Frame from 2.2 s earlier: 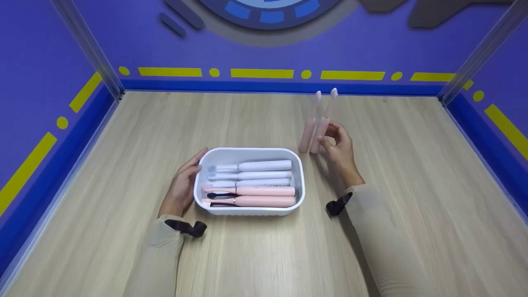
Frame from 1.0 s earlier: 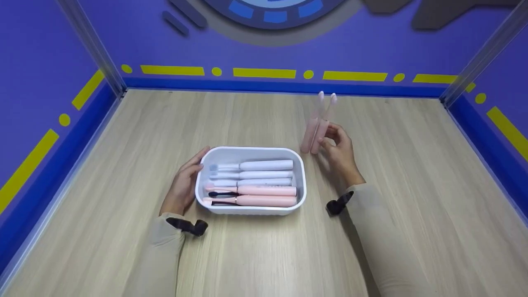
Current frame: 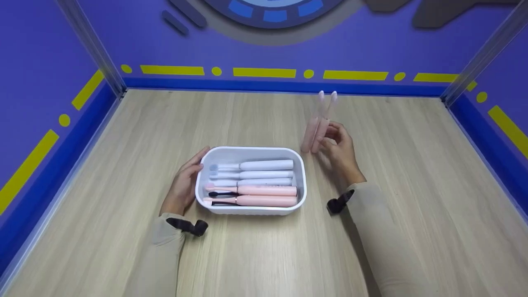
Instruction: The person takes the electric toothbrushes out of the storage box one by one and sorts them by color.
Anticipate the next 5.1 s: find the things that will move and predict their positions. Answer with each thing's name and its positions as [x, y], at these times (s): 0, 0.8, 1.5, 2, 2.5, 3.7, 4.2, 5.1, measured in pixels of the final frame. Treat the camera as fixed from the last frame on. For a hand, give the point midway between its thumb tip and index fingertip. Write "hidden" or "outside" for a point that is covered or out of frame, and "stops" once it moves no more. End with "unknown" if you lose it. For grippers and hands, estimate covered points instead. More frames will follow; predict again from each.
right hand: [325, 135] [325, 135] [333, 129] [334, 128] [328, 132] [290, 154] [280, 170] [274, 182]

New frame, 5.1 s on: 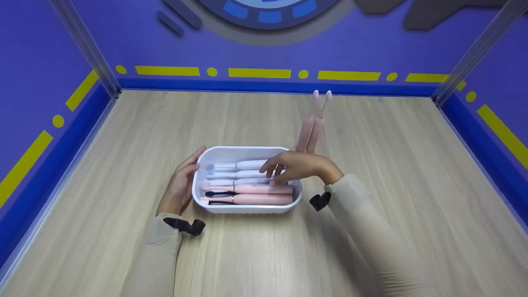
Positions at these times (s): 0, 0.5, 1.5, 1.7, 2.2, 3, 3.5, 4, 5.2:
right hand: [271, 180] [270, 184] [268, 191] [268, 191] [269, 193] stops

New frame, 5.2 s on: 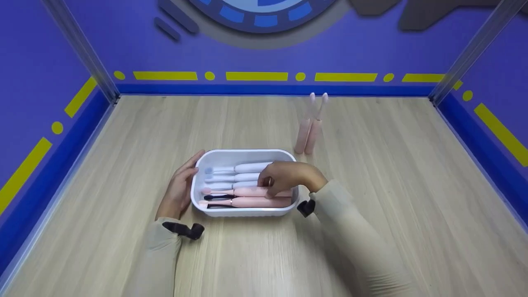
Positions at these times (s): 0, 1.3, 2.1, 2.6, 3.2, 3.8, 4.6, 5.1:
pink electric toothbrush: [248, 191] [249, 191] [249, 190] [248, 183] [249, 170] [259, 149] [287, 129] [305, 124]
right hand: [270, 195] [269, 196] [270, 193] [267, 188] [269, 178] [274, 164] [295, 146] [309, 139]

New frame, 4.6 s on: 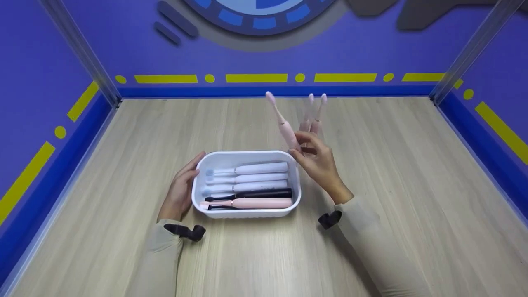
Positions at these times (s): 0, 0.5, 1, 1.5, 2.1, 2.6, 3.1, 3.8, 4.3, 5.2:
pink electric toothbrush: [286, 130] [304, 125] [318, 124] [327, 123] [334, 122] [333, 121] [330, 124] [326, 127] stops
right hand: [294, 147] [308, 139] [321, 137] [327, 135] [331, 135] [332, 136] [329, 136] [327, 139] stops

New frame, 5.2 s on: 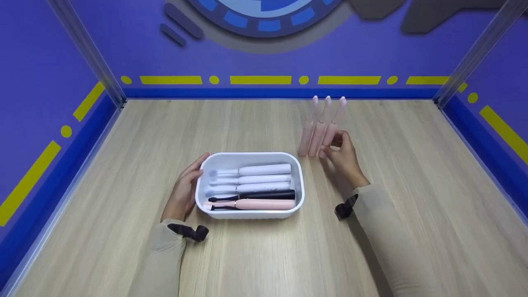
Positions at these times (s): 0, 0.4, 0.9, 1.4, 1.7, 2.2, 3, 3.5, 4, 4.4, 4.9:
right hand: [330, 143] [329, 143] [332, 139] [337, 135] [338, 134] [341, 134] [320, 139] [305, 144] [294, 150] [288, 153] [280, 157]

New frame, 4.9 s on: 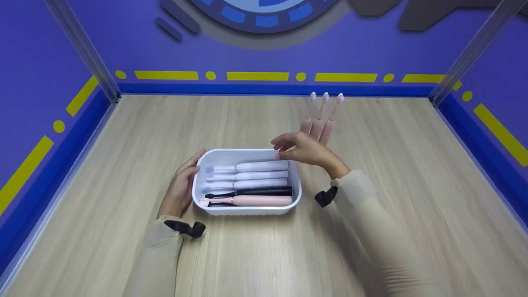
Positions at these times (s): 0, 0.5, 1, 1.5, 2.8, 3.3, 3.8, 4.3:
right hand: [277, 154] [271, 158] [267, 162] [265, 164] [263, 171] [267, 167] stops

